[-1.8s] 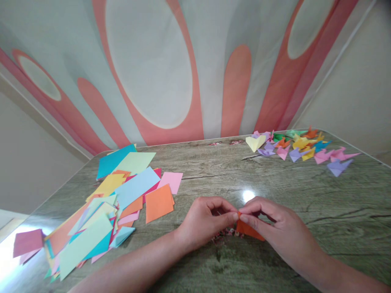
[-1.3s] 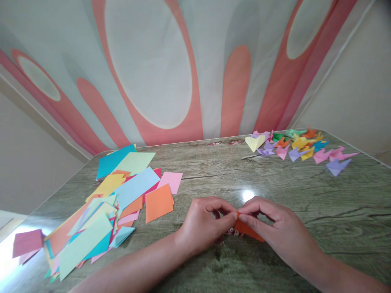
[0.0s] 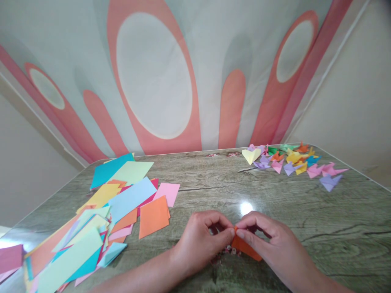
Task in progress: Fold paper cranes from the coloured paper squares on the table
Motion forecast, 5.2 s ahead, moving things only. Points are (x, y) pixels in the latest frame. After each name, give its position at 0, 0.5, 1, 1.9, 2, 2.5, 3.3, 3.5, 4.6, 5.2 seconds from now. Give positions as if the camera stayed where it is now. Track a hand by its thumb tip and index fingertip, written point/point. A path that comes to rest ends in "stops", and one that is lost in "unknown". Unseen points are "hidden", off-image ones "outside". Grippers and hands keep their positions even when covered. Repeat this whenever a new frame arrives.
partly folded orange origami paper: (244, 247) (242, 248) (244, 254) (232, 230) (232, 230) (231, 233) (230, 245) (228, 241) (230, 246) (234, 215)
left hand: (234, 231)/(235, 237) (229, 234)/(235, 239) (231, 237)/(236, 242) (226, 233)/(231, 236) (227, 233)/(232, 237) (238, 236)/(238, 239) (228, 233)/(231, 237) (224, 230)/(227, 233) (228, 230)/(224, 232) (222, 206)/(217, 212)
right hand: (238, 231)/(238, 237) (237, 235)/(234, 237) (238, 236)/(233, 240) (240, 232)/(242, 236) (240, 231)/(243, 237) (241, 234)/(244, 241) (244, 235)/(244, 244) (244, 233)/(244, 242) (242, 228)/(242, 236) (246, 216)/(244, 221)

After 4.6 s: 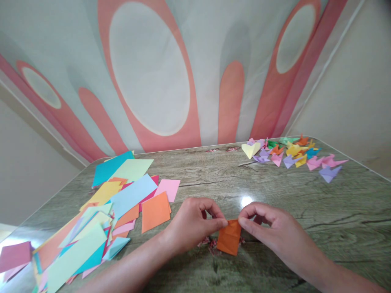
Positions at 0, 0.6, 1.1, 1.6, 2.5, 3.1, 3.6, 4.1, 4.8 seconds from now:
partly folded orange origami paper: (229, 238) (233, 208) (233, 210) (230, 210) (230, 205) (231, 207) (230, 209) (231, 213) (231, 216)
left hand: (227, 222)/(223, 224) (221, 199)/(217, 206) (227, 217)/(226, 190) (222, 214)/(223, 211) unknown
right hand: (241, 220)/(241, 227) (245, 208)/(243, 213) (241, 214)/(238, 214) (243, 211)/(241, 213) (244, 208)/(243, 210) (245, 210)/(244, 209) (245, 209)/(242, 209) (245, 209)/(242, 207) (241, 219)/(236, 217)

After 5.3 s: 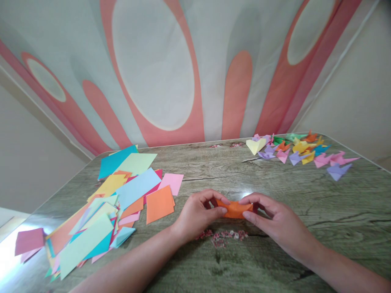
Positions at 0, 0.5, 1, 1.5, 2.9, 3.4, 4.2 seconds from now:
left hand: (228, 210)/(228, 206) (229, 212)/(231, 208) (232, 215)/(232, 209) (229, 211)/(229, 206) (224, 209)/(228, 205) (223, 208)/(227, 206) (232, 220)/(237, 207)
right hand: (245, 212)/(240, 206) (244, 216)/(238, 214) (242, 220)/(236, 221) (243, 215)/(236, 208) stops

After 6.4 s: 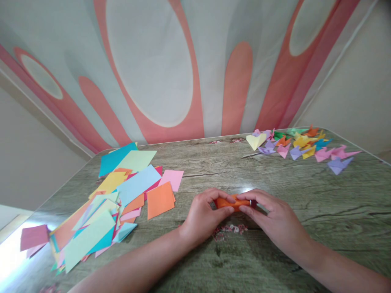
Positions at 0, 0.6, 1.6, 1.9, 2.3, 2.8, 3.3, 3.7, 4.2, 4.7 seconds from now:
partly folded orange origami paper: (235, 203) (234, 203) (232, 205) (234, 204) (233, 202) (233, 204) (232, 207) (234, 204) (233, 203) (249, 222)
left hand: (234, 209)/(234, 204) (232, 208)/(232, 203) (235, 212)/(233, 198) (233, 207)/(229, 193) (231, 202)/(227, 197) (231, 203)/(231, 203) (233, 204)/(228, 199) (237, 215)/(239, 212) (234, 215)/(236, 214) (234, 214)/(237, 220)
right hand: (242, 206)/(237, 201) (243, 206)/(239, 203) (243, 207)/(237, 205) (244, 207)/(236, 202) (245, 209)/(236, 205) (245, 211)/(239, 210) (243, 215)/(239, 216) (246, 213)/(240, 213) (241, 214)/(244, 218) (250, 200)/(244, 198)

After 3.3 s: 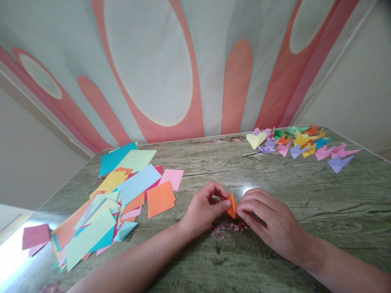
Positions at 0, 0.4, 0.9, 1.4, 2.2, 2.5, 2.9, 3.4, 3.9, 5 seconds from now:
partly folded orange origami paper: (232, 206) (234, 203) (233, 201) (248, 220) (236, 229) (238, 231) (241, 232) (244, 235) (243, 235) (246, 239)
left hand: (232, 203)/(228, 197) (237, 213)/(239, 210) (234, 213)/(236, 213) (234, 212)/(237, 218) (238, 207)/(236, 213) (239, 209)/(235, 214) (241, 213)/(238, 215) (244, 213)/(240, 217) (244, 213)/(238, 216) (241, 218)/(238, 223)
right hand: (243, 213)/(239, 214) (245, 211)/(239, 211) (240, 212)/(244, 217) (249, 198)/(243, 196) (240, 211)/(240, 216) (240, 212)/(243, 217) (240, 210)/(244, 217) (241, 208)/(240, 214) (239, 207)/(240, 215) (239, 210)/(239, 218)

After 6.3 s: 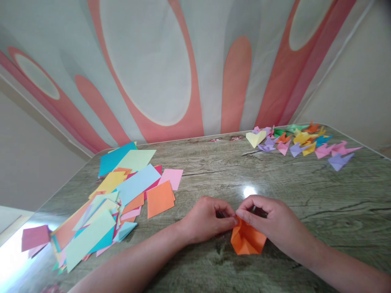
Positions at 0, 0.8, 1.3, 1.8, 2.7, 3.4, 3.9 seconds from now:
partly folded orange origami paper: (247, 237) (250, 225) (252, 225) (248, 228) (246, 222) (242, 217) (242, 219)
left hand: (239, 222)/(236, 227) (241, 224)/(244, 222) (243, 220)/(243, 218) (239, 212)/(235, 215) (237, 211)/(236, 212) (237, 208)/(236, 215) (236, 208)/(235, 216)
right hand: (238, 212)/(239, 220) (243, 202)/(245, 208) (243, 202)/(244, 208) (242, 207)/(240, 213) (243, 208)/(239, 210) (240, 207)/(239, 211) (239, 208)/(236, 206)

